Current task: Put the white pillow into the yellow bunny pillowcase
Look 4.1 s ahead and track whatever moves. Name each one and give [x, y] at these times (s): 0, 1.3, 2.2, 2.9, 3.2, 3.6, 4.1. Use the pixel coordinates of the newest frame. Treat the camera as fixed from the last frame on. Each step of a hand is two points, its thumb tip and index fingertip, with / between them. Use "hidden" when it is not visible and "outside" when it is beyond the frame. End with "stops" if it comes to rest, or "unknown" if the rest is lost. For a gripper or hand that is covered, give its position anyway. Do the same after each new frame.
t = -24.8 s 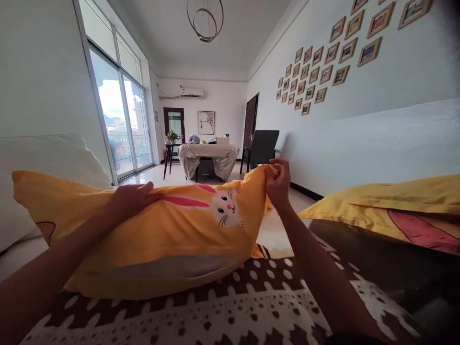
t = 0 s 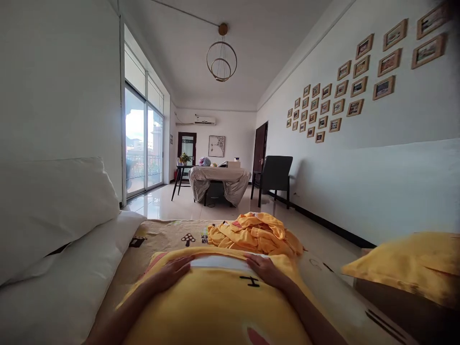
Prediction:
yellow bunny pillowcase: [216, 297] [221, 308] [218, 313] [219, 311] [221, 314] [215, 302] [213, 299]
white pillow: [218, 264] [225, 268] [222, 267] [222, 291] hidden hidden hidden
right hand: [246, 261]/[242, 259] [252, 276]/[261, 285] [274, 263]/[270, 262] [274, 287]/[289, 291] [285, 273]/[291, 282] [277, 264]/[280, 271] [282, 267]/[277, 260]

